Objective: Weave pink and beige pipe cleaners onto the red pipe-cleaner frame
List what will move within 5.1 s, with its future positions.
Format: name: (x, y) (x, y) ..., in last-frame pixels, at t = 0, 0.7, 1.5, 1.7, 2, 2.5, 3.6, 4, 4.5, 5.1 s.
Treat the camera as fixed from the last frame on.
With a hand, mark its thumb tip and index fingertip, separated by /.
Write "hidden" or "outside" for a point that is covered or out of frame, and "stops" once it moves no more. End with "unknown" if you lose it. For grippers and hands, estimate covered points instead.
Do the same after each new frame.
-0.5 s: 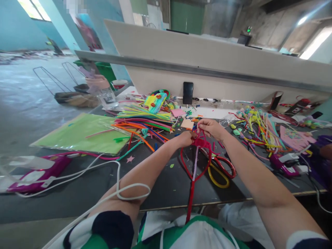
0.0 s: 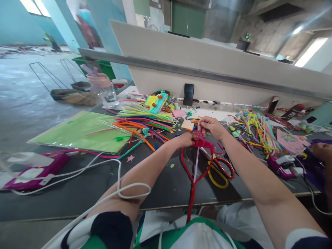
left hand: (193, 143)/(199, 142) (196, 146)/(198, 144) (196, 146)/(199, 144) (196, 146)/(198, 145) (196, 143)/(200, 141) (194, 141)/(198, 142) (199, 138)/(198, 140) (199, 140)/(200, 139) (198, 142)/(200, 140) (196, 144)/(196, 142)

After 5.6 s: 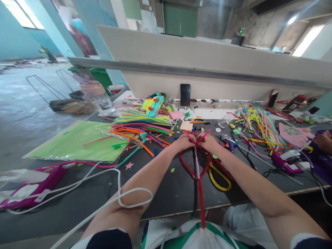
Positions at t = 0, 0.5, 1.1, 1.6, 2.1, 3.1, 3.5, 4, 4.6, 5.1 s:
left hand: (195, 145)/(195, 144) (196, 145)/(195, 145) (193, 143)/(194, 144) (190, 144)/(190, 146) (195, 142)/(195, 143) (197, 146)/(192, 149) (196, 149)/(192, 152) (186, 144)/(192, 144) (199, 141)/(200, 138) (202, 143)/(202, 143)
right hand: (198, 144)/(197, 141) (197, 143)/(196, 142) (200, 141)/(199, 142) (202, 141)/(201, 143) (199, 139)/(199, 140) (197, 141)/(198, 146) (196, 140)/(196, 146) (208, 139)/(208, 135) (191, 153)/(191, 148) (199, 150)/(197, 152)

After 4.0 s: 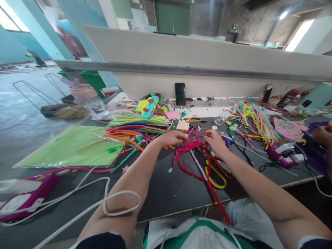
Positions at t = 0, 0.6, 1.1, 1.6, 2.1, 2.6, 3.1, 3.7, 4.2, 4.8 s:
red pipe-cleaner frame with pink weaving: (195, 158) (196, 159) (195, 160) (198, 159) (201, 158) (202, 162) (203, 165) (203, 165) (204, 155) (204, 146)
left hand: (182, 143)/(189, 143) (195, 140)/(197, 137) (199, 141)/(199, 142) (193, 137)/(192, 140) (194, 146)/(199, 148) (195, 171)/(202, 167) (189, 173)/(194, 176) (191, 174)/(192, 160) (190, 144)/(187, 137) (189, 137)/(187, 134)
right hand: (204, 137)/(204, 134) (188, 152)/(188, 147) (196, 149)/(194, 151) (209, 143)/(209, 147) (205, 140)/(205, 142) (201, 139)/(203, 141) (204, 141)/(205, 143) (201, 145)/(204, 145) (209, 134)/(213, 134) (217, 129)/(219, 126)

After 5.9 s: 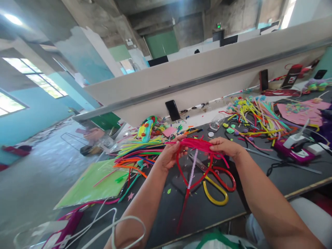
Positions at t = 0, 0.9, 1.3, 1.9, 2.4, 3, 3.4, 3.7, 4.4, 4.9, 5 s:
red pipe-cleaner frame with pink weaving: (194, 163) (184, 168) (180, 166) (178, 165) (179, 165) (177, 165) (178, 166) (177, 165) (175, 166) stops
left hand: (178, 143)/(184, 139) (185, 152)/(186, 156) (179, 150)/(180, 153) (178, 149)/(179, 152) (179, 150)/(180, 152) (177, 150)/(178, 152) (176, 150)/(178, 152) (175, 149)/(177, 153) (174, 150)/(176, 152) (173, 150)/(174, 153) (175, 150)/(175, 155)
right hand: (211, 149)/(205, 150) (200, 150)/(198, 149) (199, 153)/(199, 152) (196, 156)/(198, 157) (193, 160)/(194, 163) (190, 155)/(190, 156) (190, 156)/(197, 151) (188, 160)/(190, 148) (188, 168)/(189, 139) (190, 161)/(197, 134) (193, 156)/(199, 132)

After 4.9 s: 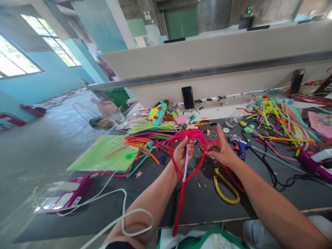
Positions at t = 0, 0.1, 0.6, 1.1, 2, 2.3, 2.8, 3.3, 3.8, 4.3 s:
red pipe-cleaner frame with pink weaving: (188, 155) (188, 156) (192, 158) (195, 160) (196, 163) stops
left hand: (188, 138)/(189, 142) (190, 139)/(190, 143) (198, 143)/(198, 145) (201, 145)/(201, 148) (205, 149)/(204, 153) (205, 148)/(204, 152) (203, 147)/(202, 148) (203, 147)/(203, 149) (205, 147)/(205, 152) (205, 147)/(205, 151)
right hand: (207, 153)/(217, 127) (210, 149)/(221, 124) (216, 144)/(210, 138) (214, 155)/(212, 155) (219, 158)/(220, 158) (220, 157)/(221, 157) (214, 150)/(216, 153) stops

